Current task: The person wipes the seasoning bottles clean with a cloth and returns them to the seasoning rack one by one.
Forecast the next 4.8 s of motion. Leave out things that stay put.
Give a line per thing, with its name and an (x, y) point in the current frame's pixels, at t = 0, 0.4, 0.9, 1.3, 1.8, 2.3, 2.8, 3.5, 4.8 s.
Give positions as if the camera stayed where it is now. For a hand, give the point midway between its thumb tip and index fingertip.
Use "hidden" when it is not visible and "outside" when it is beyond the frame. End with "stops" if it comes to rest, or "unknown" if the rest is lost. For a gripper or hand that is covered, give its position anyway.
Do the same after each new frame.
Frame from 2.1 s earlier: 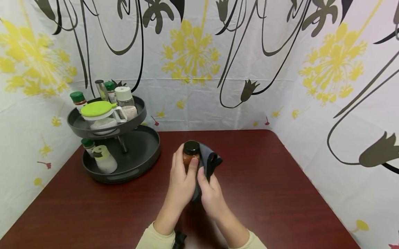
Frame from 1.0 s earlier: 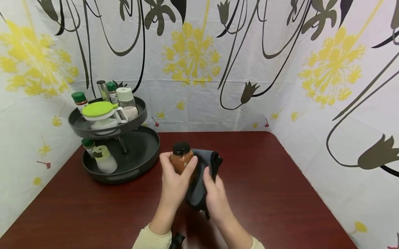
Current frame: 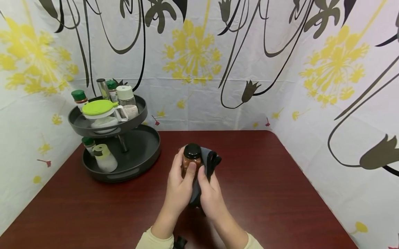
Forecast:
orange spice bottle with black cap: (191, 159) (194, 160) (191, 161) (192, 158) (193, 159) (184, 162) (195, 162) stops
folded gray cloth: (205, 167) (206, 155) (204, 165) (205, 161) (206, 153) (201, 175) (207, 151) stops
left hand: (197, 153) (196, 154) (194, 158) (194, 156) (197, 156) (193, 157) (202, 160) (199, 155) (201, 156)
right hand: (203, 160) (207, 153) (202, 158) (201, 159) (207, 153) (203, 163) (208, 157) stops

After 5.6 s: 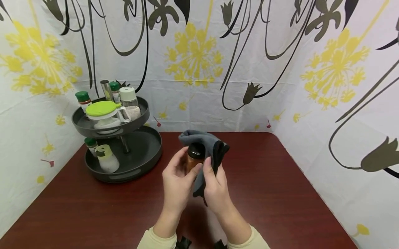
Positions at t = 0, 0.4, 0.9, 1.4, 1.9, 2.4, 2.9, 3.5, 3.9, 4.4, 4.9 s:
orange spice bottle with black cap: (195, 158) (196, 159) (188, 160) (196, 164) (200, 168) (195, 164) (189, 163) (187, 160) (192, 163) stops
folded gray cloth: (208, 152) (205, 168) (201, 173) (211, 179) (216, 180) (216, 177) (212, 180) (212, 181) (207, 187) (211, 178) (214, 179)
left hand: (201, 156) (200, 156) (193, 155) (202, 160) (207, 162) (202, 158) (197, 159) (195, 155) (198, 158) stops
right hand: (208, 153) (207, 156) (203, 164) (217, 160) (226, 163) (227, 160) (226, 162) (224, 161) (212, 168) (218, 161) (221, 160)

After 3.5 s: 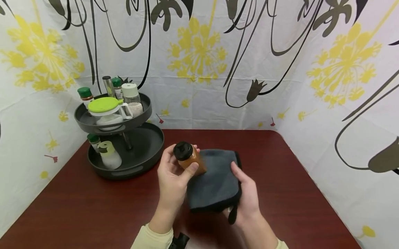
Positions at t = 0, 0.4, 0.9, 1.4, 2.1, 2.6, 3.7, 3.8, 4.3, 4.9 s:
orange spice bottle with black cap: (189, 158) (194, 162) (196, 162) (193, 162) (197, 159) (198, 161) (187, 158) (185, 157) (191, 160) (182, 158)
folded gray cloth: (214, 181) (209, 186) (213, 177) (217, 178) (215, 175) (218, 172) (209, 178) (212, 176) (213, 183) (211, 189)
left hand: (198, 154) (201, 156) (202, 157) (201, 157) (203, 154) (203, 156) (194, 154) (193, 152) (199, 156) (187, 156)
right hand: (227, 160) (215, 167) (221, 160) (224, 159) (221, 157) (225, 154) (222, 161) (224, 159) (221, 164) (222, 172)

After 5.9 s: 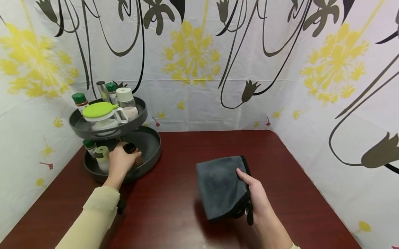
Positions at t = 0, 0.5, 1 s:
folded gray cloth: (223, 187) (220, 186) (216, 173)
left hand: (138, 148) (138, 147) (147, 146)
right hand: (238, 171) (235, 170) (226, 161)

